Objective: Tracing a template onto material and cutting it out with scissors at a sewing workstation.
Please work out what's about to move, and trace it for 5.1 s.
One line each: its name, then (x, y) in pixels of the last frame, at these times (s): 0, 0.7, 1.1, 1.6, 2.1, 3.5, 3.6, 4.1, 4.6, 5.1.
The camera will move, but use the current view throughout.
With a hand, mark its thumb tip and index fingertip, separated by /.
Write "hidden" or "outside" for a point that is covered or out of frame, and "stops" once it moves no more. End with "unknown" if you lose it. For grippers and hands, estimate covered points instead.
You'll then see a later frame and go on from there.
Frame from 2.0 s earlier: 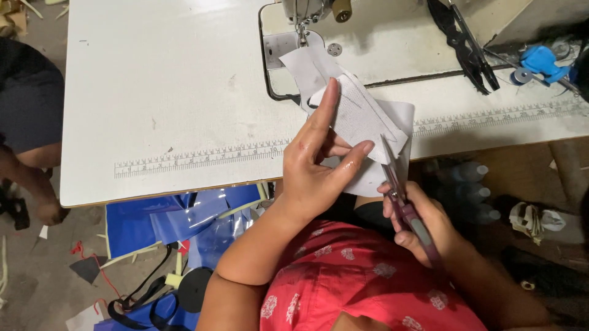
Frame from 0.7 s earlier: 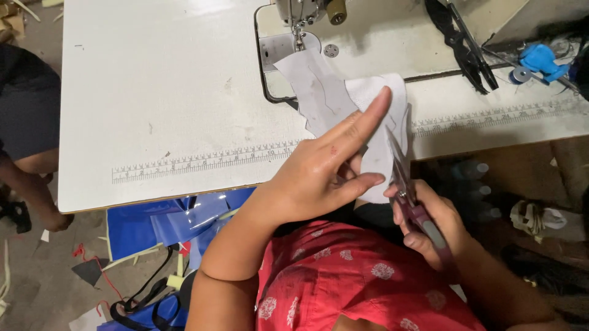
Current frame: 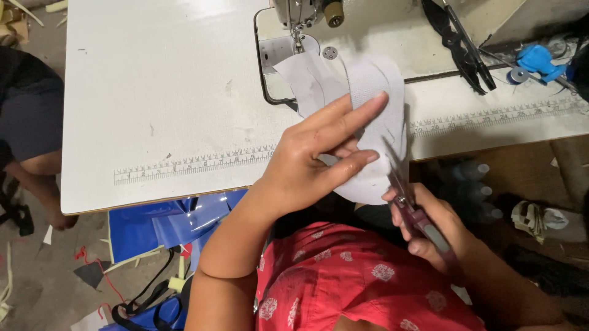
maroon-handled scissors: (405, 200) (408, 199) (408, 198) (417, 209) (414, 209) (413, 201) (414, 201) (415, 210) (420, 196) (421, 198)
white-backed fabric sheet: (359, 110) (360, 108) (360, 107) (358, 106) (356, 109) (351, 104) (347, 104) (347, 105) (351, 114) (354, 118)
left hand: (376, 156)/(380, 99) (381, 161)/(379, 101) (382, 163)/(381, 101) (386, 152)/(376, 104) (399, 156)/(375, 124) (378, 157)/(376, 113) (386, 163)/(382, 113) (396, 166)/(385, 109) (395, 182)/(406, 129) (398, 198)/(409, 146)
right hand: (413, 244)/(387, 199) (412, 244)/(390, 192) (407, 241)/(392, 195) (419, 242)/(392, 193) (409, 234)/(388, 185) (423, 246)/(394, 200) (424, 246)/(390, 194) (419, 242)/(384, 195) (422, 236)/(402, 212) (426, 244)/(406, 198)

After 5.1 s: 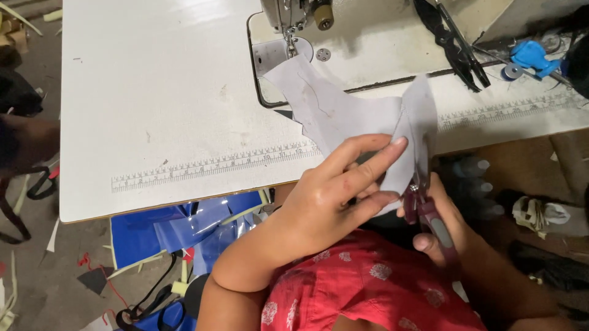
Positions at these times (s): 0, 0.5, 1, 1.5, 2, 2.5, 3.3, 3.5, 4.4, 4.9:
maroon-handled scissors: (418, 197) (423, 196) (453, 181) (471, 155) (488, 166) (460, 166) (371, 197) (374, 195) (461, 158) (520, 78)
black leaf-shaped fabric cutout: hidden hidden (410, 174) (413, 154) (397, 183) (375, 192) (299, 159) (305, 157) (371, 169) (424, 57)
left hand: (393, 198)/(400, 145) (395, 202)/(412, 150) (391, 206)/(412, 148) (401, 206)/(413, 181) (397, 199)/(399, 174) (380, 197)/(390, 192) (346, 168)/(340, 163) (348, 167)/(344, 160) (376, 174)/(373, 164) (348, 212)/(341, 194)
right hand: (423, 243)/(403, 196) (426, 239)/(408, 210) (453, 224)/(426, 173) (414, 193)/(435, 158) (407, 196)/(455, 150) (398, 195)/(431, 156) (375, 245)/(354, 186) (370, 238)/(355, 185) (410, 190)/(421, 152) (488, 60)/(534, 33)

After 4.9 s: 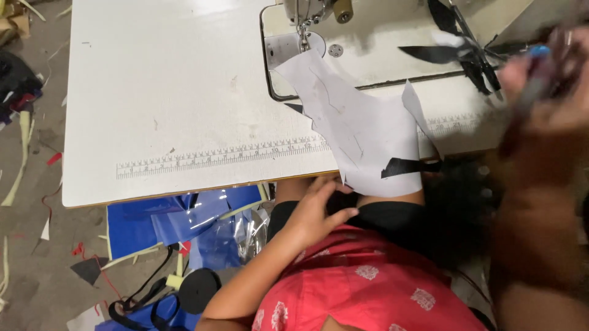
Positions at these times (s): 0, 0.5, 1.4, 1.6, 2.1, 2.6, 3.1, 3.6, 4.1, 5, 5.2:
maroon-handled scissors: (538, 83) (446, 215) (412, 204) (411, 206) (418, 209) (411, 196) (414, 197) (413, 203) (414, 196) (422, 196) (421, 198)
white-backed fabric sheet: (359, 124) (385, 118) (374, 110) (374, 117) (408, 133) (390, 114) (404, 121) (401, 101) (399, 99) (430, 108) (435, 111)
left hand: (354, 210)/(347, 191) (375, 157)/(379, 95) (369, 163)/(341, 101) (373, 167)/(349, 104) (391, 192)/(375, 123) (387, 167)/(373, 105) (388, 183)/(385, 107) (385, 163)/(388, 102) (405, 161)/(375, 112) (397, 169)/(402, 107) (397, 173)/(405, 112)
right hand: (506, 64)/(557, 38) (466, 264)/(452, 216) (419, 242)/(395, 219) (414, 234)/(399, 232) (418, 233)/(393, 206) (412, 234)/(395, 196) (416, 240)/(396, 208) (416, 247)/(394, 204) (418, 235)/(390, 199) (425, 243)/(398, 190) (425, 244)/(400, 196)

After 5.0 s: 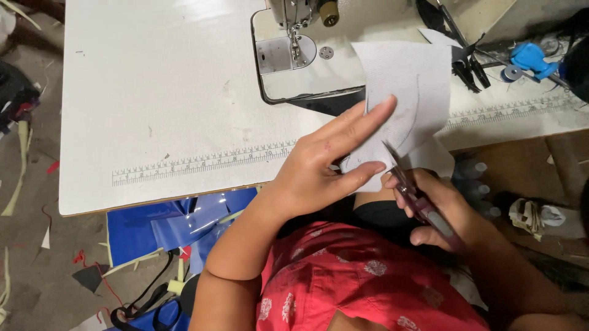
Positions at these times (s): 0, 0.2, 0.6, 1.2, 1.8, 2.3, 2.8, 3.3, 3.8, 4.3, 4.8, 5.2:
maroon-handled scissors: (411, 193) (411, 196) (399, 187) (400, 187) (413, 177) (405, 192) (386, 198) (399, 171) (430, 154) (371, 206) (376, 200) (382, 200)
white-backed fabric sheet: (407, 106) (411, 108) (403, 106) (383, 106) (394, 128) (353, 122) stops
white-backed black fabric cutout: hidden hidden hidden hidden hidden (365, 170) (331, 173) (364, 235) (345, 156) (314, 133) (333, 142) (336, 140)
left hand: (384, 167)/(384, 107) (384, 171)/(387, 111) (379, 159)/(375, 118) (369, 163)/(358, 115) (374, 186)/(382, 141) (363, 197)/(340, 130) (350, 168)/(302, 104) (352, 243)/(381, 220) (326, 159)/(310, 124) (320, 151)/(276, 108) (337, 155)/(300, 113) (346, 158)/(310, 110)
right hand: (416, 240)/(389, 189) (415, 240)/(392, 195) (406, 238)/(375, 194) (399, 227)/(375, 196) (409, 213)/(395, 189) (379, 226)/(391, 197) (360, 212)/(366, 191) (374, 178)/(374, 152) (396, 176)/(398, 145) (365, 237)/(354, 202) (371, 235)/(359, 195) (374, 229)/(367, 203)

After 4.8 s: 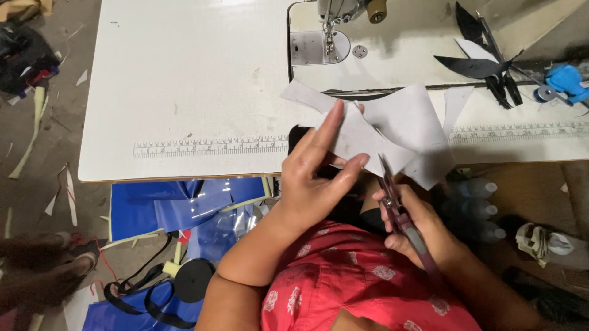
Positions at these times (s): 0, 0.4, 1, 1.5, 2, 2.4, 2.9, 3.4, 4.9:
maroon-handled scissors: (394, 206) (399, 207) (398, 208) (404, 207) (400, 213) (412, 221) (414, 229) (415, 205) (423, 204)
white-backed black fabric cutout: (364, 143) (366, 141) (373, 140) (386, 151) (386, 148) (387, 143) (405, 148) (401, 141) (416, 139)
left hand: (364, 157)/(335, 110) (373, 160)/(345, 108) (382, 182)/(367, 103) (384, 197)/(384, 111) (379, 183)/(393, 111) (387, 171)/(386, 112) (408, 165)/(388, 116) (386, 177)/(412, 118) (400, 188)/(411, 126)
right hand: (385, 240)/(376, 199) (388, 234)/(383, 208) (395, 243)/(384, 211) (399, 243)/(391, 219) (398, 249)/(382, 209) (407, 246)/(387, 209) (408, 233)/(388, 214) (418, 247)/(392, 199) (418, 239)/(405, 212)

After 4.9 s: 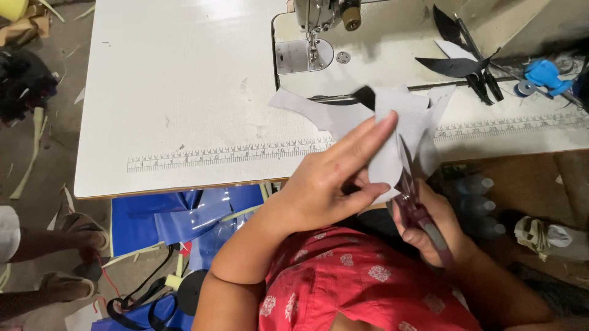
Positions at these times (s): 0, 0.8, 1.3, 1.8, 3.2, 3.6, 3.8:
maroon-handled scissors: (410, 202) (404, 209) (421, 209) (424, 192) (379, 200) (385, 204) (385, 202)
white-backed black fabric cutout: (396, 140) (398, 144) (374, 204) (368, 204) (336, 139) (341, 138) (342, 138)
left hand: (386, 187)/(389, 127) (383, 191)/(398, 117) (376, 210)/(395, 120) (354, 211)/(368, 157) (357, 165)/(335, 134) (360, 160)/(332, 118) (365, 167)/(332, 114)
right hand: (406, 236)/(394, 211) (403, 245)/(396, 223) (421, 243)/(397, 211) (398, 210)/(404, 181) (377, 241)/(361, 192) (378, 236)/(367, 203) (381, 238)/(366, 195)

